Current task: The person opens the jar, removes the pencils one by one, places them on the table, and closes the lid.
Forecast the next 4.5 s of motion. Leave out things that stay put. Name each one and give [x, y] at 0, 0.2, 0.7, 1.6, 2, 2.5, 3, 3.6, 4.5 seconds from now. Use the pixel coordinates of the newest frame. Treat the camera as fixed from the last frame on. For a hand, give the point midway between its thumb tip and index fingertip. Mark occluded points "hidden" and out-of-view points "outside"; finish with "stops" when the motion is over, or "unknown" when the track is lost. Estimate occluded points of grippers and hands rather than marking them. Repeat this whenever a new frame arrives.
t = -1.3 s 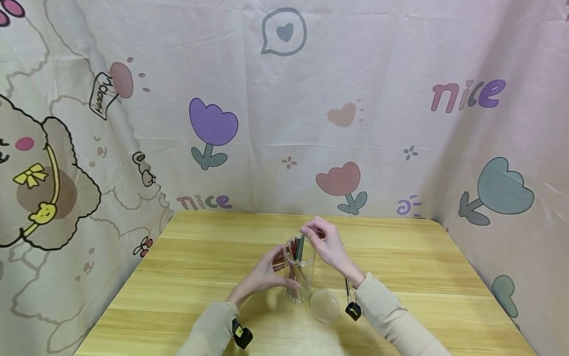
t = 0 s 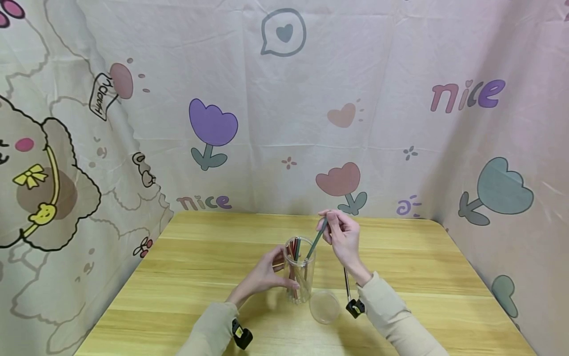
teal pencil: [314, 245] [318, 238] [325, 227] [346, 210] [349, 218] [350, 231] [352, 245] [352, 254] [353, 266]
right hand: [320, 215] [323, 211] [333, 200] [355, 181] [348, 187] [343, 201] [343, 218] [344, 229] [344, 240]

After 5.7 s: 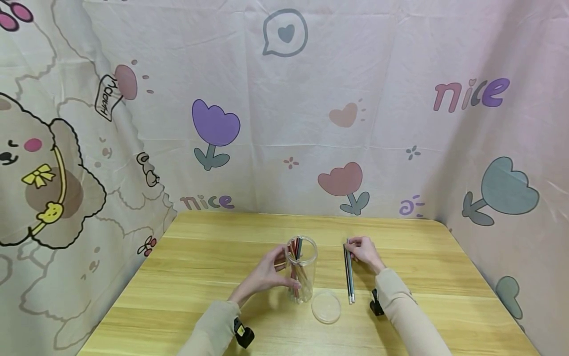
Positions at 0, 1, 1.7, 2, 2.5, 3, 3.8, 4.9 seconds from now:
right hand: [342, 249] [341, 250] [343, 250] [345, 248] [344, 244] [335, 241] [320, 243] [301, 241]

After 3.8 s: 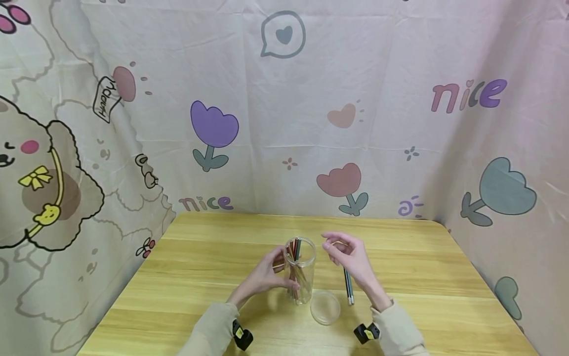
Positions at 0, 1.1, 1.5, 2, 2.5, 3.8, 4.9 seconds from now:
right hand: [318, 244] [299, 242] [296, 242] [295, 243] [295, 244] [296, 249] [295, 243]

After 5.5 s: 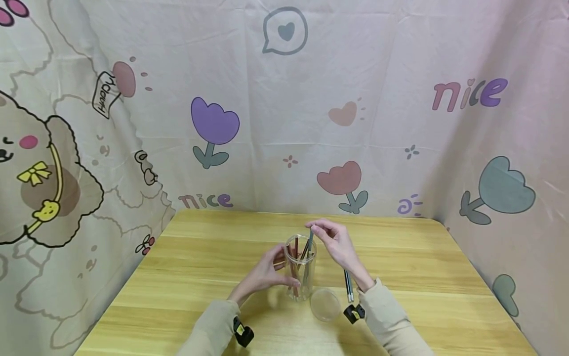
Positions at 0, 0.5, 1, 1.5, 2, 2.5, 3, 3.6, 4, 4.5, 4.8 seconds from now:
teal pencil: [307, 256] [310, 251] [317, 240] [331, 228] [345, 215] [349, 220] [352, 235] [355, 248] [356, 255] [356, 262] [355, 263]
right hand: [304, 229] [313, 222] [320, 220] [341, 205] [356, 190] [348, 192] [348, 207] [348, 221] [350, 230] [350, 237] [348, 242]

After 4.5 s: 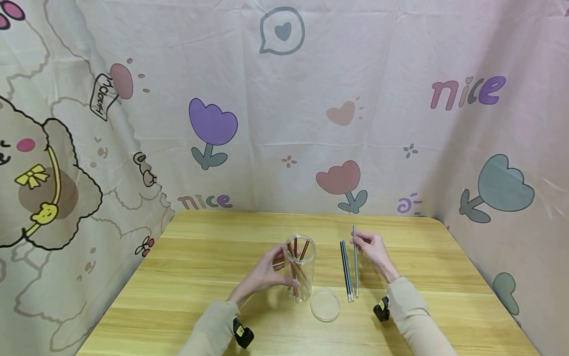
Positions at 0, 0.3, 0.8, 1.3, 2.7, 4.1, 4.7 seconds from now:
teal pencil: [356, 262] [355, 263] [354, 265] [353, 267] [350, 270] stops
right hand: [349, 237] [348, 241] [347, 245] [345, 249] [343, 253] [344, 250] [340, 242]

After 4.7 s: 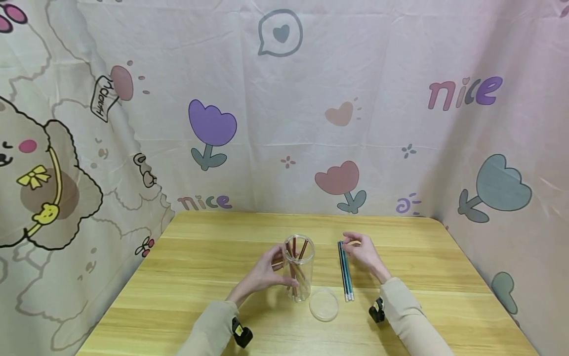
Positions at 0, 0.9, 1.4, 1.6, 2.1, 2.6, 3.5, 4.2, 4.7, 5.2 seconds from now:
right hand: [339, 242] [328, 232] [322, 231] [319, 231] [309, 235] [302, 242] [302, 243] [300, 245] [296, 245] [295, 247]

